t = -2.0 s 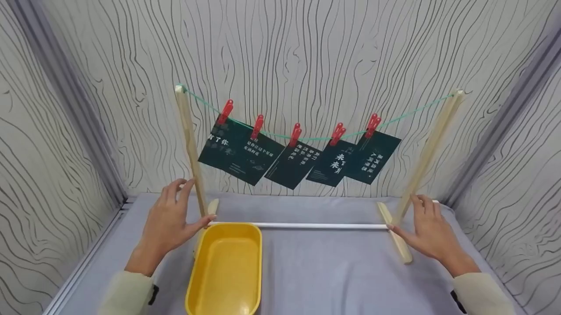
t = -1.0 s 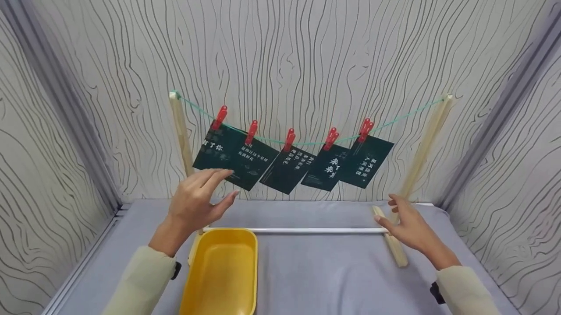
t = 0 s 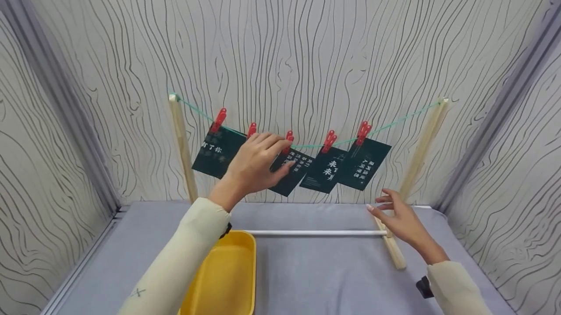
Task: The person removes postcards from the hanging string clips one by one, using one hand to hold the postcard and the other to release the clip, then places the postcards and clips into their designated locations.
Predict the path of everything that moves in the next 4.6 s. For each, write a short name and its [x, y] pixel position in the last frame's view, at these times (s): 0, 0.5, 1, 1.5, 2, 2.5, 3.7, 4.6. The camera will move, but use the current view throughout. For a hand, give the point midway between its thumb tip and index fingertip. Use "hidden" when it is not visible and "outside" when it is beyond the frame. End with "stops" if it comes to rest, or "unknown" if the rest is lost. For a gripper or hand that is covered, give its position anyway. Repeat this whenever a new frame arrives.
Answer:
left hand: [300, 161] [321, 150] [345, 142] [361, 135] [369, 136] [374, 135] [381, 138] [378, 140]
right hand: [382, 205] [380, 198] [374, 194] [372, 190] [364, 193] stops

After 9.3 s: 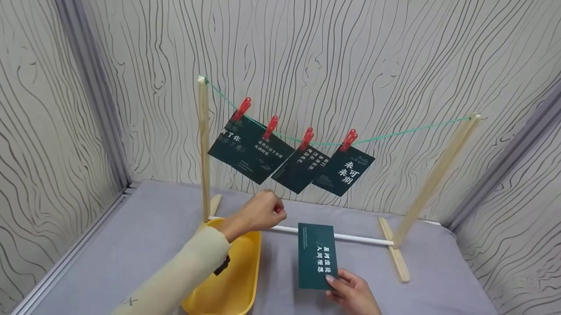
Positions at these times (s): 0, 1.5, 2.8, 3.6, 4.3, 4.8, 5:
dark green postcard with two lines of white text: [317, 256] [308, 286] hidden [306, 276] stops
left hand: [293, 222] [252, 252] [247, 249] [248, 249] [251, 245] stops
right hand: [331, 283] [319, 308] unknown

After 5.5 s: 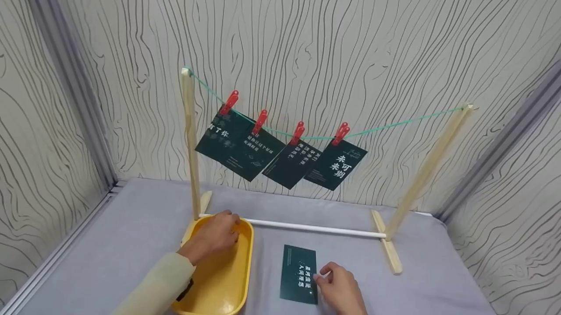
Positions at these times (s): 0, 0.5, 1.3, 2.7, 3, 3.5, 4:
left hand: [247, 235] [254, 220] [270, 195] [303, 151] [313, 148] [319, 141] [332, 139]
right hand: [325, 283] [328, 272] [329, 254] [345, 225] [344, 220] [339, 212] [335, 208]

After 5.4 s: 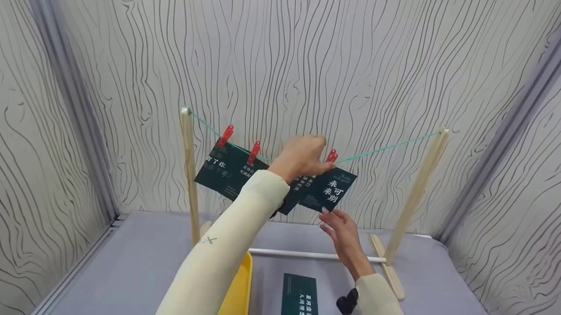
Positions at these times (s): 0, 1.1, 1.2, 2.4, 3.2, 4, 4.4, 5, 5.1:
dark green postcard with four large white characters: [329, 190] [329, 190] [328, 191] [326, 200] [324, 202] [322, 201] [321, 202] stops
red clothespin: [331, 157] [332, 157] [331, 159] [326, 166] [325, 166] [326, 157] [325, 152] [318, 155] [318, 157]
left hand: [335, 165] [345, 166] [346, 167] [344, 167] [343, 164] [342, 154] [340, 149] [334, 151] [334, 154]
right hand: [333, 217] [330, 215] [331, 216] [330, 226] [329, 227] [328, 229] stops

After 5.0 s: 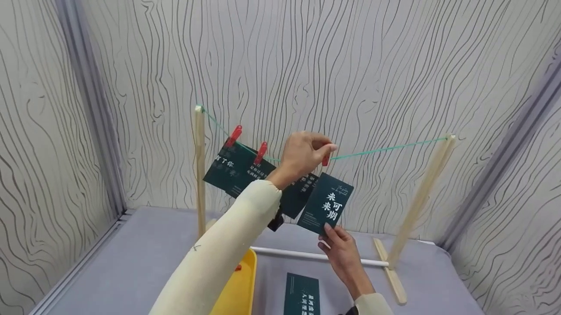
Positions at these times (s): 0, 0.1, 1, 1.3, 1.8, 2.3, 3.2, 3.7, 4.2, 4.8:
dark green postcard with four large white characters: [325, 204] [325, 205] [325, 211] [323, 215] [321, 223] [317, 229] [318, 254] [308, 271] [307, 279] [302, 286]
red clothespin: [326, 157] [325, 159] [314, 176] [310, 184] [305, 197] [294, 209] [273, 230] [261, 243] [245, 257] [238, 270]
left hand: [342, 154] [341, 156] [330, 177] [324, 186] [319, 207] [306, 219] [288, 236] [276, 252] [257, 267] [247, 282]
right hand: [330, 232] [330, 233] [331, 238] [331, 241] [331, 244] [329, 250] [328, 274] [320, 292] [319, 300] [314, 305]

